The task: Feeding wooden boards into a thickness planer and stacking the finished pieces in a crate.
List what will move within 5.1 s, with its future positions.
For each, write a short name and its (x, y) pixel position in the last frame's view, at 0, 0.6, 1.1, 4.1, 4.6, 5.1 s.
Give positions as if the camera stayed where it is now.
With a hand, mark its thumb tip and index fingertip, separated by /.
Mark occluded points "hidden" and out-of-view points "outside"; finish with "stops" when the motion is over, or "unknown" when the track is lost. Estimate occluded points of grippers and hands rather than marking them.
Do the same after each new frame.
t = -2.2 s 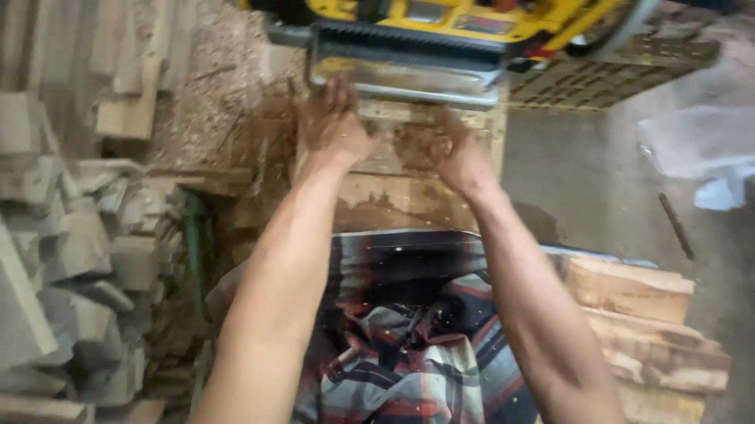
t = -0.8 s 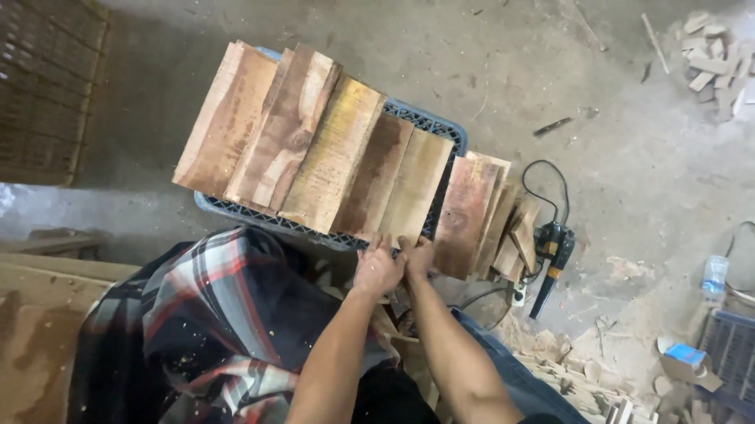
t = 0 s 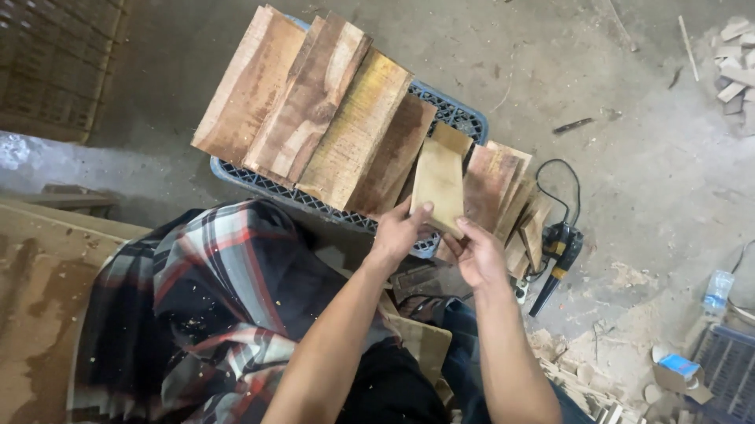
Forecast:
pale wooden board: (439, 186) (397, 165) outside outside outside outside
left hand: (433, 203)/(415, 197) (373, 214)/(360, 189) (102, 327)/(49, 315) outside outside outside
right hand: (458, 220)/(458, 217) (411, 225)/(415, 198) (119, 280)/(96, 240) outside unknown

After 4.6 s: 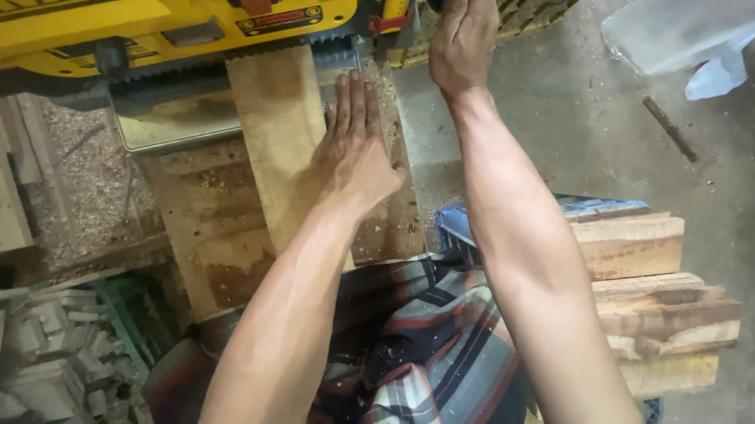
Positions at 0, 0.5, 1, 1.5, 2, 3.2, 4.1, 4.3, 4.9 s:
pale wooden board: (287, 147) (285, 154) (281, 172) (286, 179) (305, 118) (297, 73) hidden hidden hidden
left hand: (397, 163)/(367, 81) (396, 163)/(366, 86) (342, 239)/(335, 189) (311, 289)/(290, 242) (310, 203)/(287, 148) (267, 99)/(263, 101) (302, 151)/(264, 75) (307, 160)/(263, 89) (291, 191)/(266, 114)

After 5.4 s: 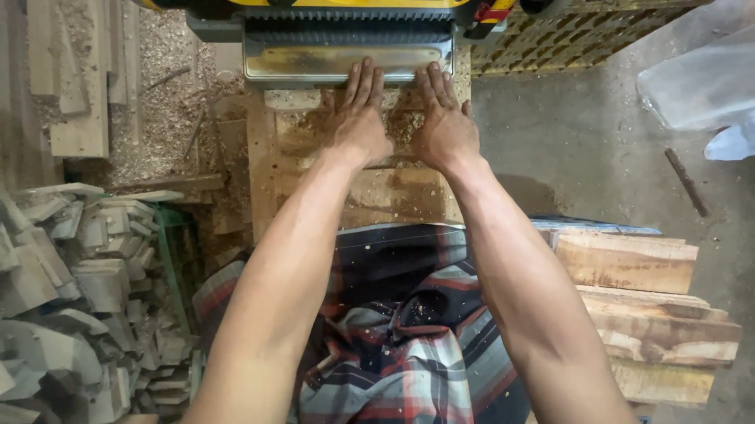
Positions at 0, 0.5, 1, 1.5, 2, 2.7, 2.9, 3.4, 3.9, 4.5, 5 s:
light tan wooden board: outside outside outside outside outside outside outside outside outside (614, 309) (426, 280)
left hand: (377, 138)/(376, 67) (374, 138)/(378, 67) (373, 136)/(378, 67) (457, 191)/(449, 133) (620, 395)/(652, 369) outside outside outside outside (558, 377)/(546, 351) (401, 281)/(395, 267)
right hand: (434, 135)/(422, 67) (433, 133)/(422, 68) (433, 132)/(423, 68) (519, 273)/(533, 242) outside outside outside outside outside/(647, 406) (563, 355)/(577, 306) (457, 307)/(459, 246)

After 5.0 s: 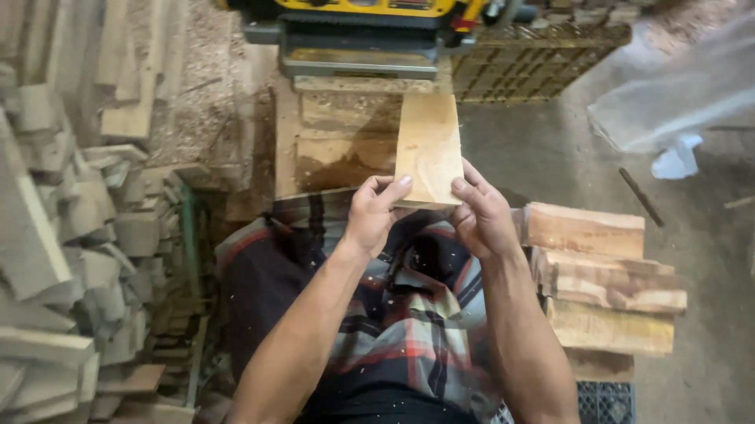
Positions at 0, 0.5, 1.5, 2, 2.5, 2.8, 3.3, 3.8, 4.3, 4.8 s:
light tan wooden board: (428, 150) (357, 134) (340, 49) (342, 41) (340, 18) (340, 18) (340, 18) hidden hidden hidden
left hand: (407, 179)/(401, 181) (358, 195)/(341, 180) (338, 121)/(327, 90) (339, 98)/(323, 66) (340, 102)/(318, 60) (349, 92)/(319, 56) (351, 93)/(320, 54) (348, 101)/(320, 57) (350, 103)/(319, 57) (341, 106)/(320, 58)
right hand: (450, 181)/(450, 149) (379, 205)/(393, 168) (358, 121)/(366, 96) (368, 90)/(373, 58) (381, 100)/(395, 54) (385, 95)/(395, 54) (377, 86)/(394, 52) (381, 89)/(395, 53) stops

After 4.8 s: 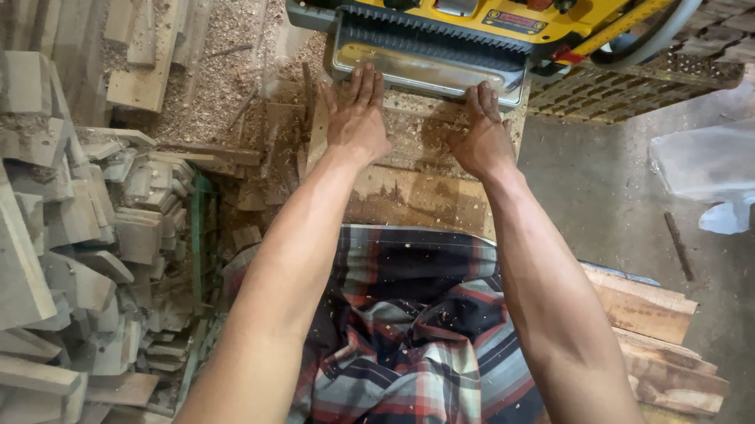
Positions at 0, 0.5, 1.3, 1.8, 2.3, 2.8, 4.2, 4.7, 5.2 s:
left hand: (392, 137)/(377, 73) (400, 138)/(375, 72) (397, 136)/(375, 71) (396, 139)/(379, 74) (401, 139)/(380, 79) (555, 278)/(552, 231) outside outside outside
right hand: (446, 132)/(471, 85) (447, 133)/(471, 84) (450, 134)/(472, 84) (457, 141)/(473, 87) (494, 176)/(508, 142) (604, 358)/(621, 348) outside outside outside

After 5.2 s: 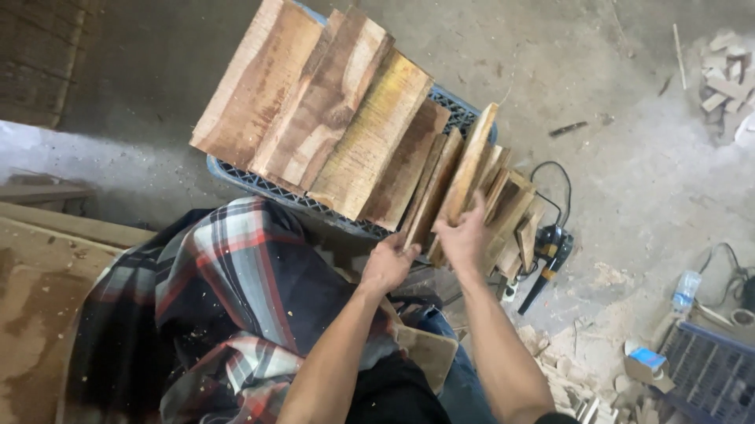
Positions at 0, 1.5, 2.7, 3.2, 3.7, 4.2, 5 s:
two-tone brown and yellow wooden board: (467, 167) (215, 159) outside outside outside outside outside
left hand: (415, 243)/(404, 234) (286, 204)/(255, 162) outside outside outside outside outside
right hand: (439, 219)/(470, 194) (330, 218)/(326, 166) outside outside outside outside outside

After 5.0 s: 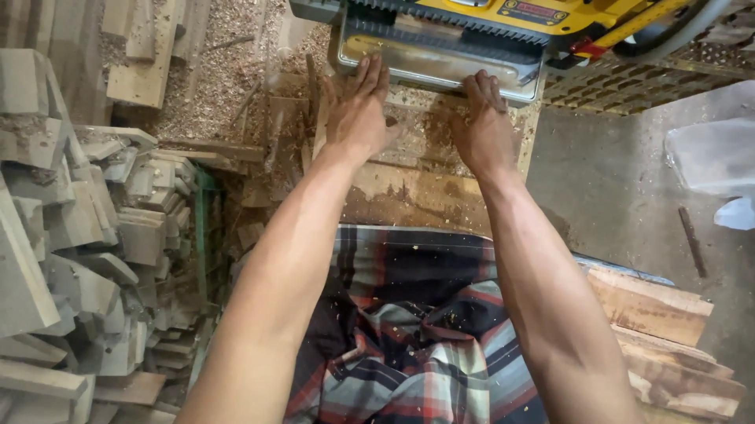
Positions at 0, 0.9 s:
right hand: (444, 108)/(464, 76) (444, 129)/(471, 74)

